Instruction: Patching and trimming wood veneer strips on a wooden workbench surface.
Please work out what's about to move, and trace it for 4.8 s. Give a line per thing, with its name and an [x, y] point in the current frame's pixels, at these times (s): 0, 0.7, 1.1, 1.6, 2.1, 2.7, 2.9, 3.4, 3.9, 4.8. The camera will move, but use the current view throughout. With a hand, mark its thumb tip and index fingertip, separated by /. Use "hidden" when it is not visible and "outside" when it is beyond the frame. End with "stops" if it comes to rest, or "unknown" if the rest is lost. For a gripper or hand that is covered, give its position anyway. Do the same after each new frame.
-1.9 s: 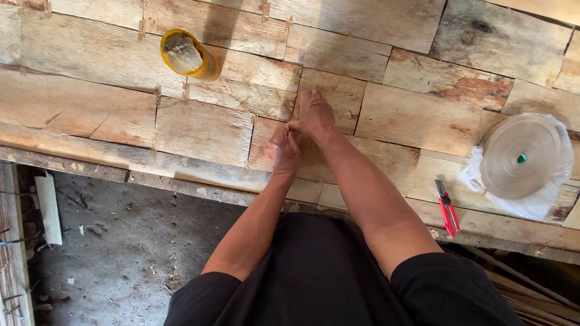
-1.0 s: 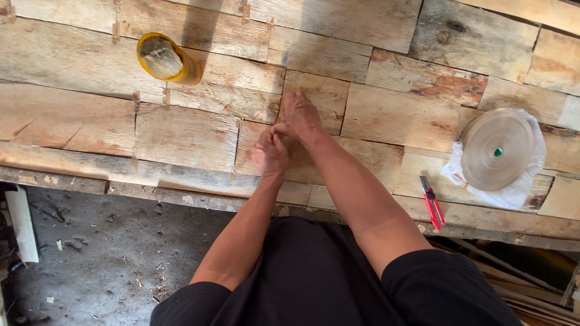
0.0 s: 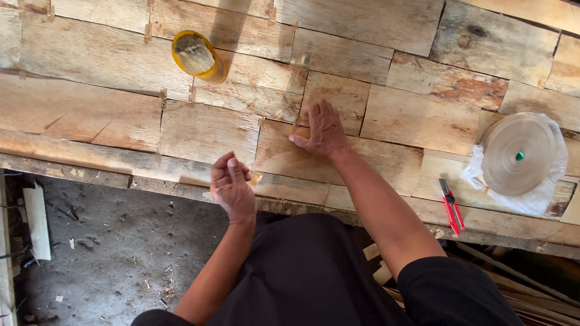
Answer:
brown paper tape strip: [253, 177] [229, 190] [241, 177] [292, 150] [312, 146] [318, 101] [318, 89] [316, 93] [315, 95] [312, 97]
left hand: [233, 160]/[234, 155] [216, 180]/[213, 168] [228, 173]/[225, 157] [291, 158]/[276, 130] [316, 147]/[306, 130] [318, 102]/[320, 110] [318, 92]/[317, 102] [314, 90]/[313, 98] [313, 93]/[312, 99] [309, 92]/[308, 100]
right hand: [293, 139]/[308, 112] [332, 71]/[309, 81] [313, 83]/[301, 95] [299, 149]/[297, 141] [320, 145]/[325, 144] [323, 90]/[328, 93] [323, 79]/[326, 81] [319, 77]/[323, 79] [318, 79]/[323, 79] [313, 69]/[331, 67]

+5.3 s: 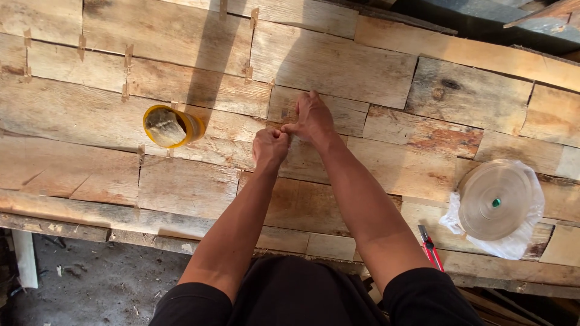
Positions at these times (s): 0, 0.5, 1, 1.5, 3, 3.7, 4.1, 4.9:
brown paper tape strip: [284, 134] [280, 160] [274, 195] [231, 219] [314, 245] [336, 244] [364, 164] [362, 54]
left hand: [286, 132]/[285, 143] [308, 145]/[303, 152] [278, 201]/[278, 197] [226, 224]/[226, 218] [312, 248]/[312, 244] [271, 169]/[287, 170] [355, 171]/[351, 146] [360, 60]/[361, 67]
right hand: [283, 131]/[301, 112] [281, 132]/[298, 107] [284, 102]/[293, 105] [297, 72]/[281, 86] [315, 248]/[321, 245] [347, 258]/[355, 256] [365, 164]/[376, 166] [369, 37]/[371, 40]

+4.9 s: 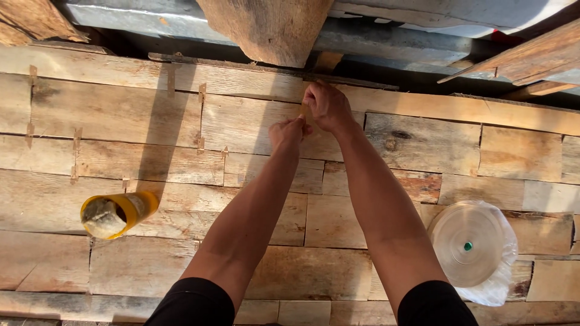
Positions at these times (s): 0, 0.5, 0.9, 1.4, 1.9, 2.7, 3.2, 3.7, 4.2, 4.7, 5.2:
brown paper tape strip: [304, 111] [303, 110] [302, 111] [300, 113] [300, 121] [275, 169] [244, 208] [251, 198] [286, 230] [288, 227] [306, 149]
left hand: [303, 117]/[306, 123] [302, 116]/[302, 122] [303, 120]/[303, 125] [300, 121]/[298, 127] [297, 116]/[299, 125] [264, 160]/[269, 162] [235, 201]/[234, 195] [258, 196]/[258, 193] [290, 211]/[293, 208] [295, 212]/[282, 174] [300, 151]/[295, 151]
right hand: [307, 97]/[309, 99] [301, 95]/[306, 95] [299, 98]/[305, 95] [294, 102]/[312, 96] [295, 115]/[311, 98] [292, 108]/[310, 93] [293, 110]/[309, 100] [298, 136]/[303, 104] [291, 210]/[291, 202] [294, 215]/[301, 212] [315, 148]/[316, 148]

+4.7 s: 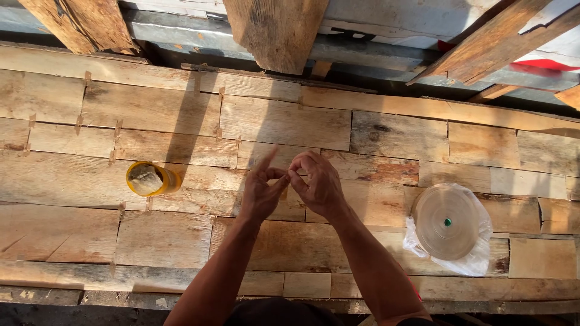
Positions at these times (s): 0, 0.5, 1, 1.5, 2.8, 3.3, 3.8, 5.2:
brown paper tape strip: [285, 187] [299, 134] [297, 99] [294, 99] [293, 100] hidden hidden [295, 212]
left hand: [291, 177]/[280, 149] [294, 135]/[290, 137] [296, 95]/[293, 102] [291, 87]/[287, 92] [291, 90]/[284, 91] [287, 92]/[292, 90] [264, 92]/[263, 95] [291, 212]/[295, 207]
right hand: [290, 173]/[295, 172] [306, 132]/[307, 133] [304, 91]/[307, 93] [300, 100]/[302, 99] [312, 117]/[303, 90] [306, 117]/[293, 91] [314, 117]/[296, 88] [295, 208]/[292, 203]

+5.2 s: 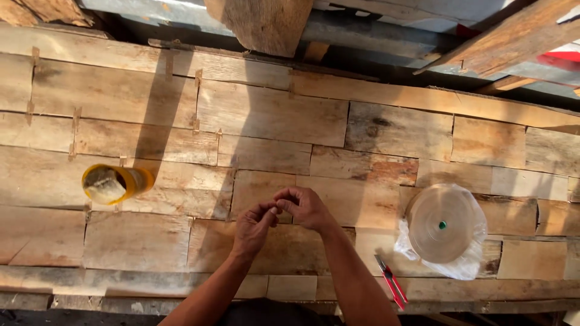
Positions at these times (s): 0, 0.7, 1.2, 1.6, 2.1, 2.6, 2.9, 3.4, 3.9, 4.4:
brown paper tape strip: [276, 209] [296, 260] [298, 270] [308, 243] [300, 221] [300, 221] [300, 222] [301, 219] [299, 222] [297, 225]
left hand: [273, 208]/[277, 204] [292, 259]/[296, 256] [293, 260]/[287, 242] [307, 246]/[308, 250] [299, 218]/[303, 226] [299, 222]/[304, 231] [299, 222]/[302, 233] [302, 222]/[305, 236] [295, 220]/[303, 231] [300, 225]/[300, 233]
right hand: [276, 205]/[274, 199] [297, 262]/[299, 262] [301, 268]/[305, 267] [315, 238]/[319, 239] [301, 212]/[304, 211] [299, 214]/[303, 211] [297, 213]/[309, 198] [300, 219]/[315, 201] [301, 222]/[312, 200] [300, 226]/[311, 199]

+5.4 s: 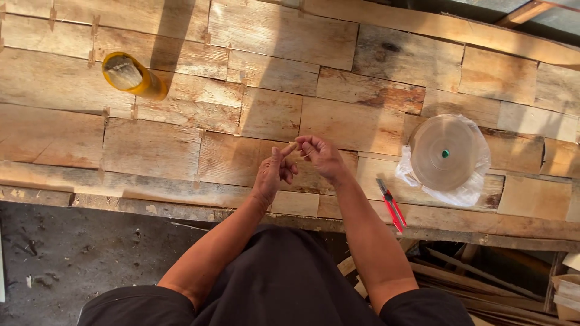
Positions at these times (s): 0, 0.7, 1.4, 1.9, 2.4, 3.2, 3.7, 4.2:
brown paper tape strip: [289, 149] [297, 159] [321, 125] [303, 106] [309, 110] [298, 127] stops
left hand: [273, 147]/[294, 144] [290, 156]/[297, 167] [290, 139]/[293, 130] [296, 136]/[301, 113] [295, 138]/[300, 114] [297, 130]/[291, 111] stops
right hand: [304, 145]/[298, 144] [299, 161]/[301, 161] [318, 121]/[319, 120] [302, 105]/[304, 107] [310, 109]/[313, 114] [300, 128]/[301, 130] [303, 128]/[303, 129] [296, 131]/[301, 129]

